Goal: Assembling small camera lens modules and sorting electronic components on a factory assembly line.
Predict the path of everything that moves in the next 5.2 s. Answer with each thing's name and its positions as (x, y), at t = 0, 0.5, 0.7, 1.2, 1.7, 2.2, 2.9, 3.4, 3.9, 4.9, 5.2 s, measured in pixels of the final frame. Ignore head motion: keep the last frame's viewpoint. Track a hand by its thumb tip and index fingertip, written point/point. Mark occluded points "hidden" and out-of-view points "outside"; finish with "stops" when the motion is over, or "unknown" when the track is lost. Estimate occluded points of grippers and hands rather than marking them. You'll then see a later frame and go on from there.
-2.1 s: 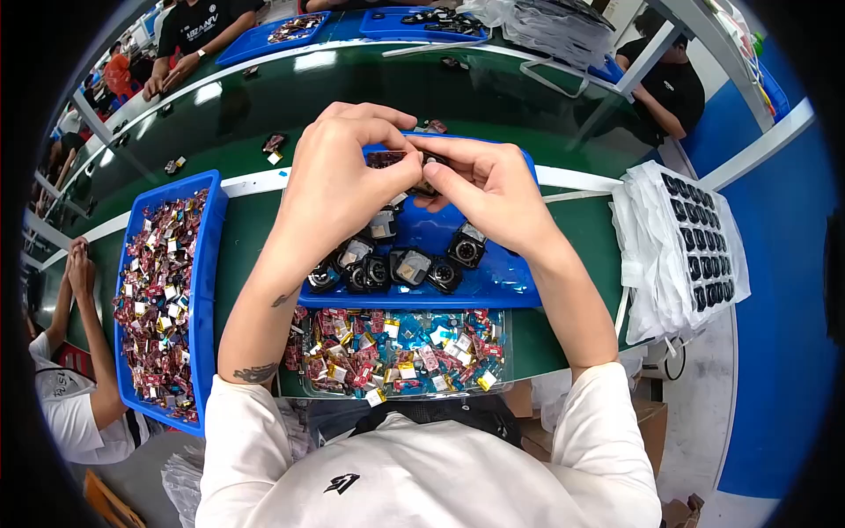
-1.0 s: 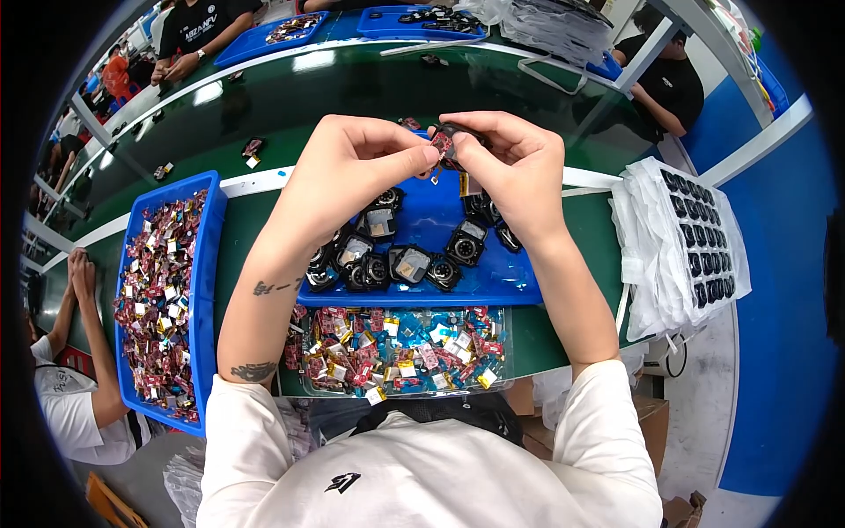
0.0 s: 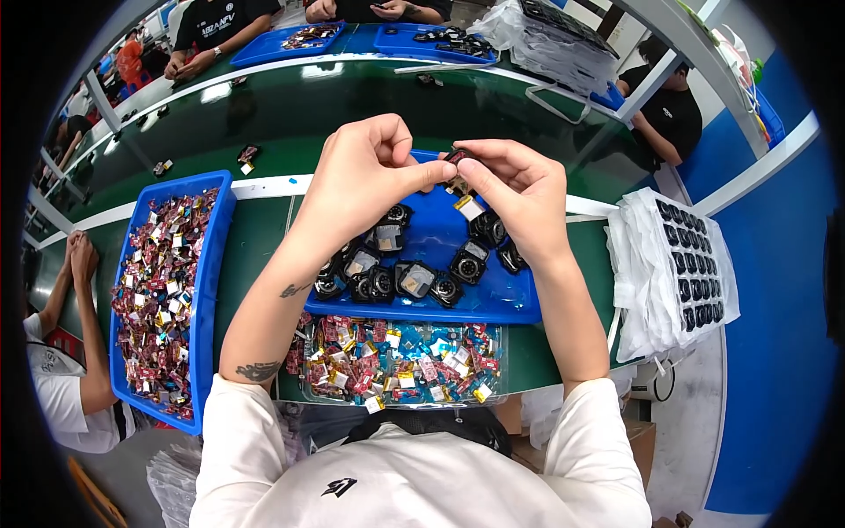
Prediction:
black camera housing: (461, 161) (533, 165) (544, 163) hidden hidden hidden hidden hidden hidden hidden hidden
red circuit board with battery: (456, 158) (530, 167) (538, 162) (446, 164) stops
bunch of red circuit boards: (297, 346) (297, 346) (297, 346) (289, 342) (301, 363) (352, 346) (352, 346) hidden hidden hidden hidden
red circuit board with battery: hidden hidden hidden hidden hidden hidden hidden (479, 267) (439, 148) (430, 171) (413, 174)
left hand: (434, 164)/(405, 162) (363, 76)/(353, 109) (369, 72)/(363, 96) (351, 67)/(347, 66) (287, 49)/(300, 47) (322, 55)/(326, 61) (365, 85)/(367, 86) (408, 141)/(406, 152) (415, 168)/(416, 143) (420, 175)/(406, 163) (426, 173)/(419, 157)
right hand: (462, 165)/(457, 143) (534, 152)/(535, 155) (548, 156)/(552, 155) (322, 360)/(304, 330) (321, 368)/(300, 354) (415, 352)/(398, 338) (425, 381)/(412, 373) (492, 246)/(471, 253) (457, 150)/(431, 131) (449, 180)/(437, 173) (456, 176)/(451, 161)

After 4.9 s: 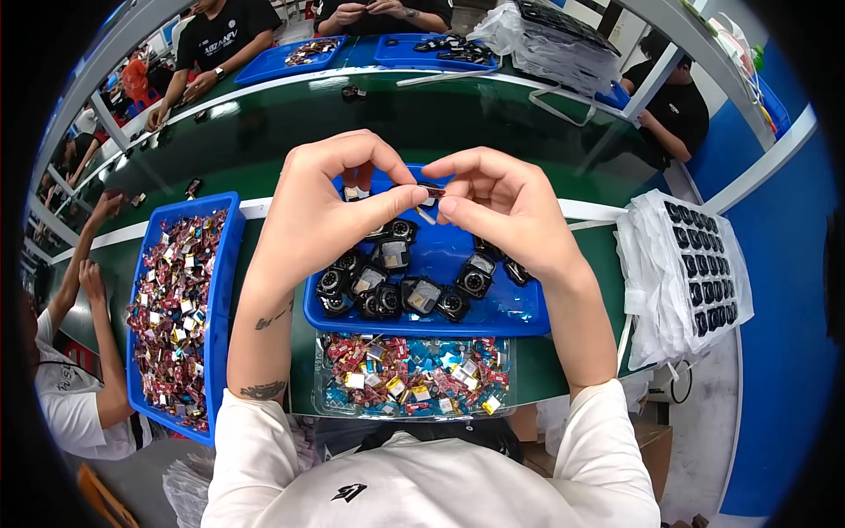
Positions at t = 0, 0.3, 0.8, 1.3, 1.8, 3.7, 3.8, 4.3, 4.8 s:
red circuit board with battery: (425, 190) (408, 194) (389, 181) (380, 174) (376, 175) (403, 188) (408, 189) (445, 174) (458, 175)
black camera housing: (421, 296) (421, 296) (421, 296) (421, 296) (425, 298) (450, 180) (452, 179) (463, 169) (471, 175)
left hand: (414, 195)/(401, 183) (420, 193)/(414, 176) (428, 187)/(422, 185) (418, 178)/(413, 181) (417, 175)/(409, 177) (433, 171)/(430, 175) (436, 175)/(432, 176) (440, 185)/(436, 183) (447, 180)/(432, 176)
right hand: (444, 198)/(433, 191) (452, 193)/(446, 178) (464, 178)/(457, 165) (463, 182)/(470, 182) (437, 301)/(424, 279) (452, 172)/(455, 154) (455, 172)/(458, 152) (467, 163)/(465, 141) (463, 175)/(471, 158)

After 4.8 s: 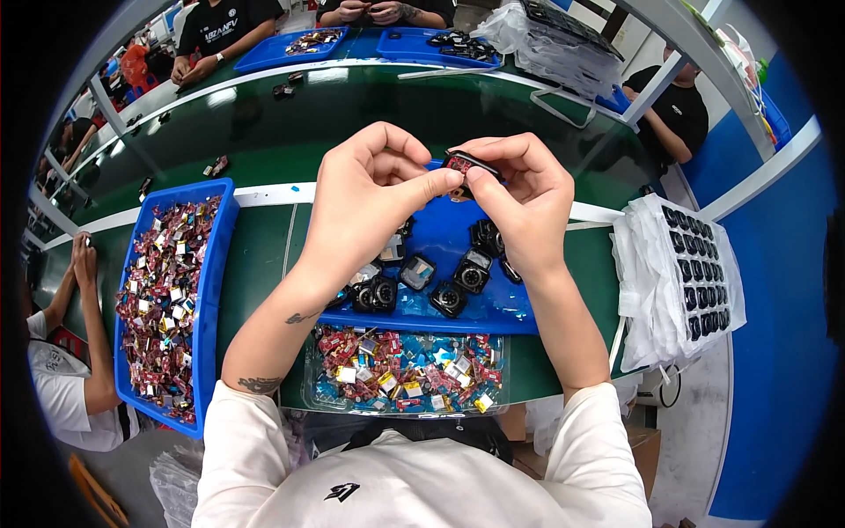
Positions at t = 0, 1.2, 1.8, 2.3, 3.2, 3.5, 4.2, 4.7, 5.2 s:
red circuit board with battery: hidden hidden hidden (388, 272) (434, 191) (420, 180) (410, 190) (383, 158) (381, 155)
left hand: (450, 172)/(434, 168) (357, 89)/(359, 118) (411, 157)/(405, 147) (415, 181)/(407, 182) (426, 198)/(418, 186) (430, 195)/(426, 174) (444, 203)/(437, 196) (421, 170)/(420, 164) (417, 163)/(417, 159)
right hand: (467, 168)/(476, 151) (413, 283)/(404, 264) (395, 338)/(377, 321) (405, 273)/(401, 268) (455, 195)/(452, 189) (466, 183)/(460, 172) (473, 201)/(472, 211) (448, 214)/(447, 191) (424, 253)/(432, 242)

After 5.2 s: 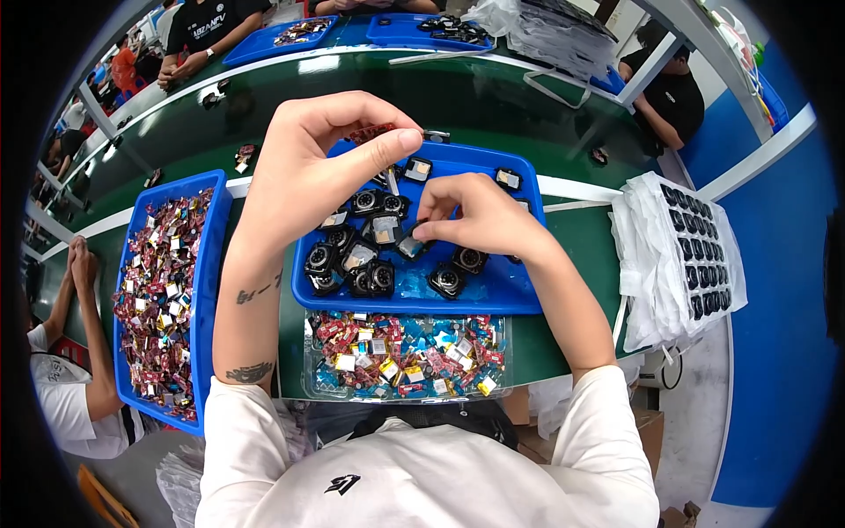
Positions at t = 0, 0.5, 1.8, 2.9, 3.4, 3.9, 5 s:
red circuit board with battery: (374, 133) (414, 164) (411, 171) (453, 163) (459, 161) (458, 166) (566, 128)
black camera housing: (412, 244) (451, 163) (458, 172) (475, 157) (481, 160) (467, 163) (570, 137)
left hand: (411, 140)/(410, 136) (423, 159)/(419, 159) (427, 159)/(421, 155) (446, 181)/(436, 173) (449, 168)/(441, 164) (450, 176)/(439, 166) (396, 143)/(409, 117)
right hand: (421, 235)/(429, 223) (458, 158)/(461, 148) (456, 171)/(452, 144) (474, 151)/(474, 137) (468, 167)/(477, 148) (467, 169)/(477, 153) (561, 139)/(569, 127)

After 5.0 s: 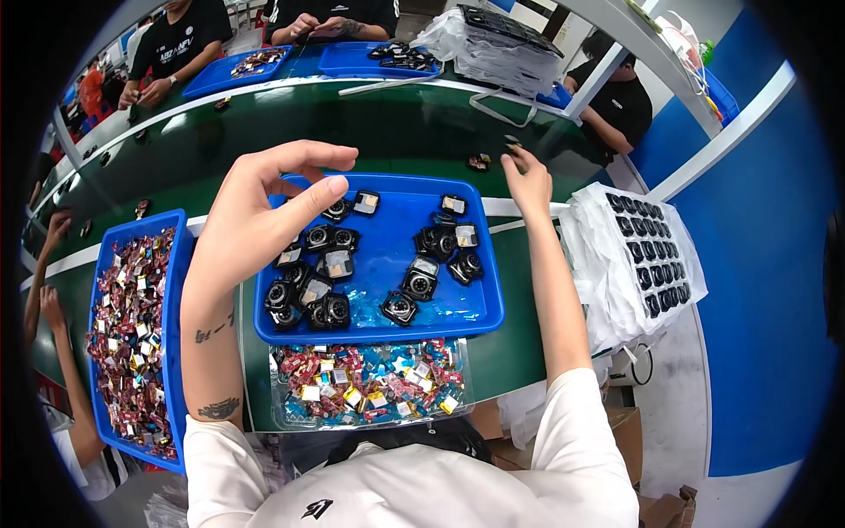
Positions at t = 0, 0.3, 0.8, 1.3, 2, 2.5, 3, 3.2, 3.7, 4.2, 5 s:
red circuit board with battery: (512, 148) (559, 177) (551, 181) (525, 193) stops
black camera housing: (516, 156) (562, 177) (553, 182) (526, 195) stops
red circuit board with battery: hidden hidden hidden (352, 364) (419, 274) (411, 270) (410, 259) (412, 258) (389, 254) (374, 245) (378, 253)
left hand: (341, 182)/(353, 155) (347, 176)/(353, 152) (368, 173)/(372, 156) (387, 203)/(385, 182) (405, 272)/(409, 256) (408, 259)/(408, 247) (398, 244)/(390, 239) (393, 246)/(392, 232) (388, 264)/(395, 248) (393, 252)/(390, 242) (397, 263)/(388, 258)
right hand: (507, 159)/(516, 147) (537, 180)/(565, 174) (509, 171)/(518, 165) (366, 366)/(358, 357) (447, 246)/(433, 253) (416, 277)/(411, 258) (417, 274)/(416, 256) (420, 272)/(416, 251) (417, 271)/(407, 253) (421, 270)/(416, 264) (427, 271)/(418, 269)

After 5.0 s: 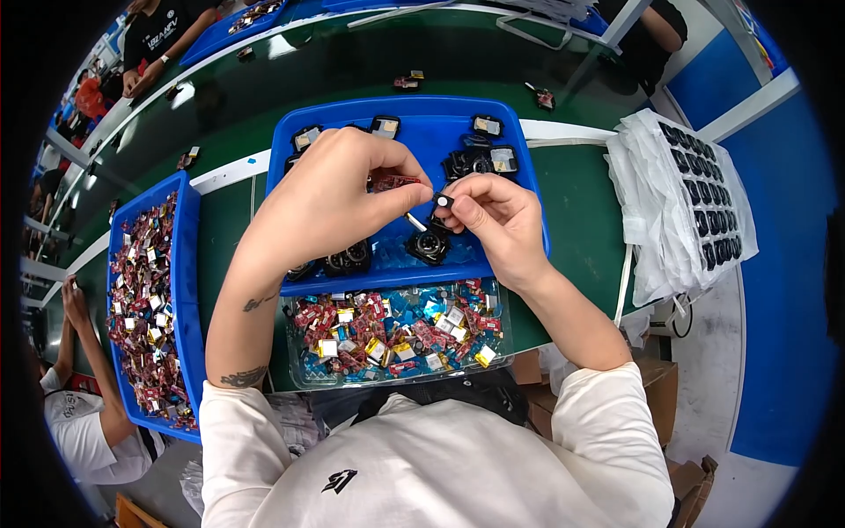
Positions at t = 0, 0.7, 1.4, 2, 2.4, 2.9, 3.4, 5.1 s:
red circuit board with battery: (393, 182) (371, 161) (364, 157) (376, 155) (418, 183) (416, 181) (421, 179) (459, 178)
black camera housing: hidden (447, 210) (451, 206) (452, 180) (457, 184) (455, 182) (461, 183) (464, 166)
left hand: (417, 193)/(406, 188) (403, 178)/(392, 179) (397, 168)/(383, 168) (407, 160)/(398, 158) (430, 183)/(422, 176) (426, 181)/(418, 174) (435, 178)/(425, 173) (426, 178)/(421, 159)
right hand: (454, 201)/(444, 199) (469, 207)/(462, 179) (450, 231)/(461, 218) (463, 180)/(468, 160) (452, 196)/(449, 168) (449, 194)/(441, 170) (457, 186)/(449, 171) (471, 173)/(474, 159)

